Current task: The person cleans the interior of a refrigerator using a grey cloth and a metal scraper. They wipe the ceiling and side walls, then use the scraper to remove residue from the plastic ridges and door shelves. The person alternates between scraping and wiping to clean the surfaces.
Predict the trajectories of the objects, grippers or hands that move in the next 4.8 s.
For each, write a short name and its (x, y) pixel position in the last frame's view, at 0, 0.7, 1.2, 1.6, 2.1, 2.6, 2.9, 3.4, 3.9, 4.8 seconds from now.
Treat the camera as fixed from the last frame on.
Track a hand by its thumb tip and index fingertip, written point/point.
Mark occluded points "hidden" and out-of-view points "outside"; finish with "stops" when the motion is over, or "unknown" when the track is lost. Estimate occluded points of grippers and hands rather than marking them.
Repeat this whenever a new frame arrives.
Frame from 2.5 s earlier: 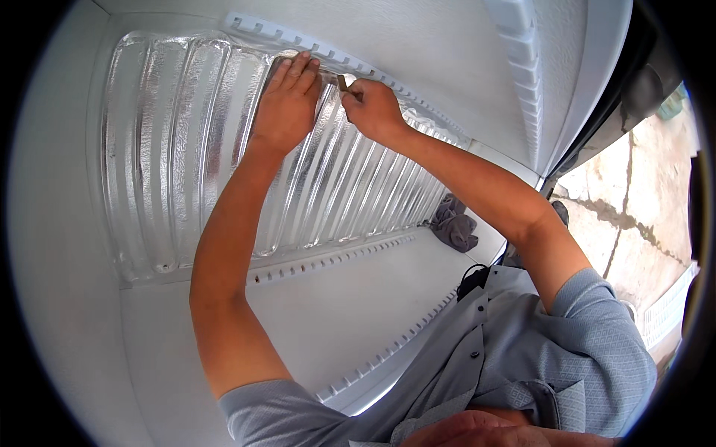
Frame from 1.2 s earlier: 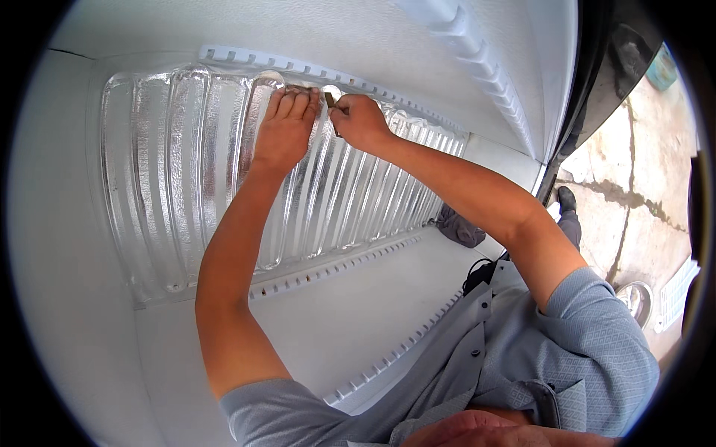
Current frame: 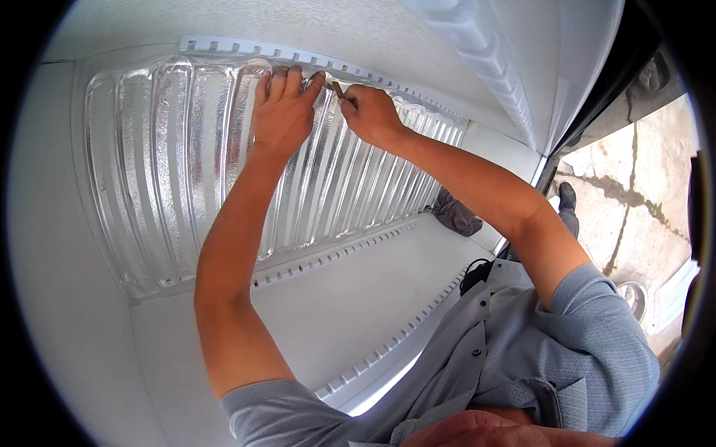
small flat metal scraper blade: (340, 95) (357, 109) (375, 108) (372, 108) (350, 97) (348, 96) (342, 96) (370, 103) (361, 97) (425, 140)
left hand: (303, 103)/(320, 76) (316, 114)/(322, 89) (318, 122)/(326, 90) (324, 119)/(327, 94) (324, 120)/(331, 84) (325, 114)/(331, 84) (325, 111)/(330, 84) (339, 103)/(342, 77) (338, 102)/(343, 80) (344, 134)/(351, 111)
right hand: (343, 103)/(349, 108) (359, 117)/(364, 120) (378, 117)/(381, 122) (373, 118)/(379, 122) (351, 105)/(356, 110) (348, 102)/(352, 108) (344, 106)/(348, 110) (371, 111)/(375, 116) (362, 107)/(366, 111) (424, 146)/(424, 155)

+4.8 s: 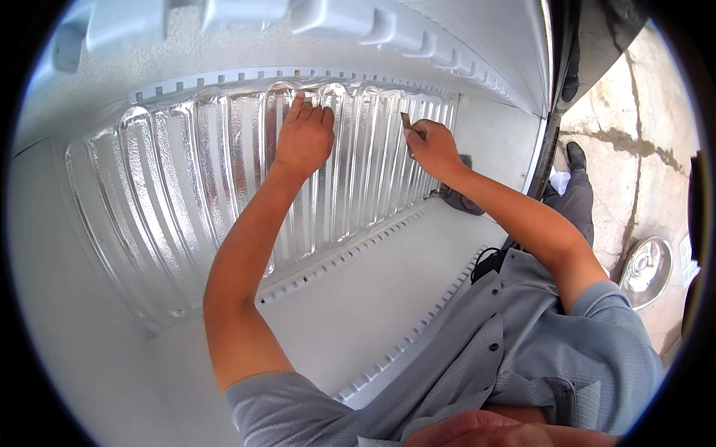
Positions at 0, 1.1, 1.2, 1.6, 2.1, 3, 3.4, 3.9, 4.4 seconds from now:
small flat metal scraper blade: (407, 125) (468, 152) (472, 153) (500, 144) (525, 127) (549, 110) (546, 115) (545, 147) (551, 158)
left hand: (323, 136)/(325, 110) (320, 122)/(315, 103) (293, 114)/(268, 94) (292, 97)/(242, 95) (279, 86)/(228, 93) (252, 96)/(207, 101) (240, 102)/(219, 104) (513, 192)/(506, 189) (492, 225)/(499, 223)
right hand: (407, 132)/(410, 140) (469, 156)/(474, 165) (473, 157)/(480, 165) (500, 147)/(508, 155) (526, 131)/(533, 137) (552, 118)/(562, 127) (552, 124)/(562, 130) (552, 153)/(566, 158) (554, 162)/(567, 166)

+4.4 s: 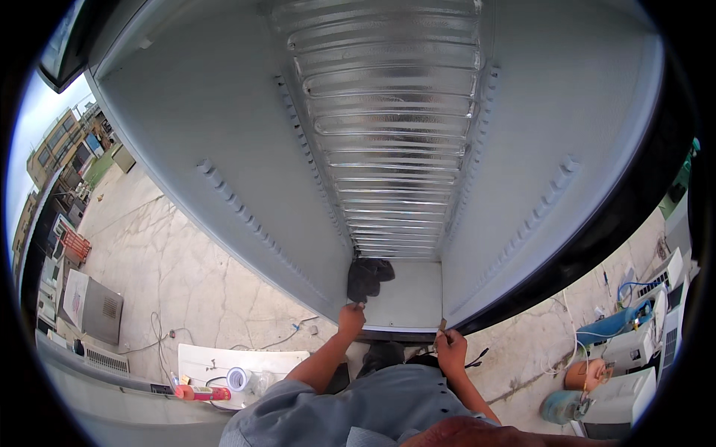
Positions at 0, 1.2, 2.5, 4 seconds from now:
small flat metal scraper blade: (441, 329) (442, 241) (444, 183) (443, 246)
left hand: (363, 306)/(364, 312) (434, 197)/(449, 187) (446, 168)/(461, 172) (438, 182)/(456, 176)
right hand: (440, 331)/(439, 342) (441, 240)/(438, 248) (441, 188)/(438, 192) (439, 251)/(438, 256)

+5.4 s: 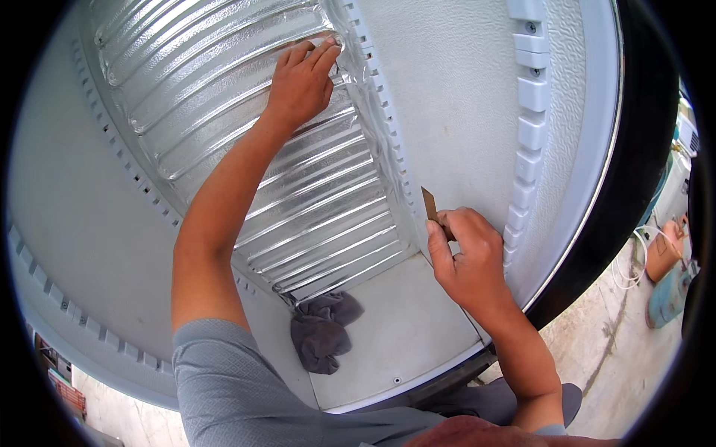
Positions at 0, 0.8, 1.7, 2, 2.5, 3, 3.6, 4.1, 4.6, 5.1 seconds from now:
small flat metal scraper blade: (432, 212) (362, 82) (349, 83) (363, 95) (368, 96) (362, 80) (362, 79) (375, 86) (374, 101) (369, 103)
left hand: (322, 75)/(343, 45) (341, 48)/(343, 30) (325, 40)/(339, 40) (340, 50)/(338, 42) (331, 65)/(346, 63) (327, 68)/(347, 65) (335, 72)/(348, 71) (336, 81)/(351, 75) (335, 86)/(350, 77) (332, 81)/(351, 78)
right hand: (432, 228)/(439, 223) (359, 86)/(363, 98) (347, 77)/(347, 87) (360, 92)/(364, 105) (366, 95)/(370, 107) (379, 92)/(378, 90) (380, 88)/(384, 88) (390, 104)/(390, 101) (380, 113)/(388, 116) (364, 99)/(372, 112)

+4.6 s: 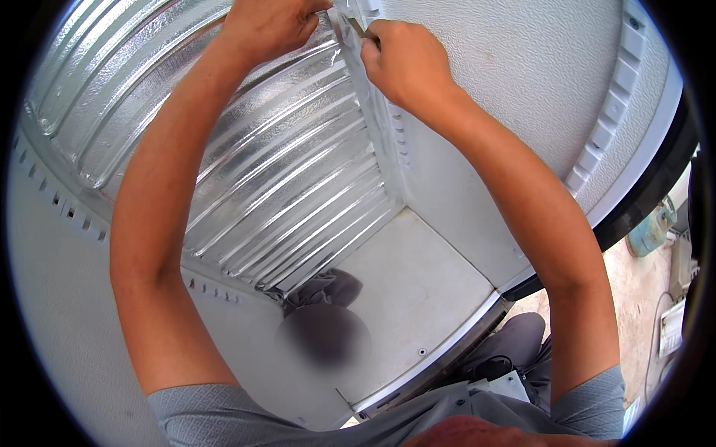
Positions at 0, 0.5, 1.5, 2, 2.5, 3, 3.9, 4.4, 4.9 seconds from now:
small flat metal scraper blade: (359, 31) (351, 36) (351, 20) (350, 20) (349, 21) (357, 35) (369, 59) (360, 50) (355, 72)
left hand: (309, 15)/(326, 5) (304, 8)/(329, 5) (311, 6)/(328, 5) (316, 7)/(325, 7) (310, 7)/(326, 6) (312, 4)/(325, 4) (344, 11)/(335, 3) (339, 12)/(336, 0) (332, 20)/(338, 5)
right hand: (370, 45)/(378, 49) (345, 31)/(354, 47) (377, 25)/(379, 28) (375, 28)/(376, 30) (368, 28)/(373, 34) (354, 29)/(360, 46) (371, 59)/(375, 73) (359, 49)/(364, 65) (353, 68)/(360, 83)

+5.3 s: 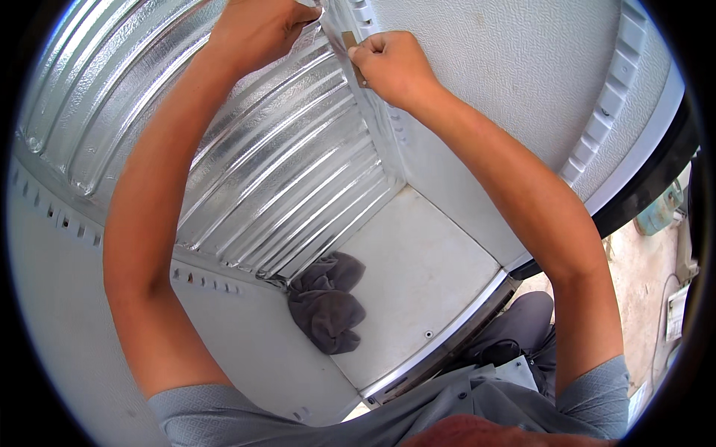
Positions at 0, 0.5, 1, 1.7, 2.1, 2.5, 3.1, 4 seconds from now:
small flat metal scraper blade: (355, 55) (341, 47) (335, 42) (359, 80) (350, 73) (337, 74) (376, 88) (348, 81)
left hand: (297, 19)/(308, 16) (297, 15)/(310, 14) outside (323, 18)/outside (336, 17)/outside (327, 26)/outside (312, 54)/(335, 33) (297, 71)/(333, 43)
right hand: (351, 51)/(359, 69) (337, 42)/(345, 61) (335, 39)/(340, 57) (361, 77)/(367, 97) (346, 66)/(352, 86) (335, 67)/(338, 85) (374, 86)/(378, 106) (341, 72)/(342, 88)

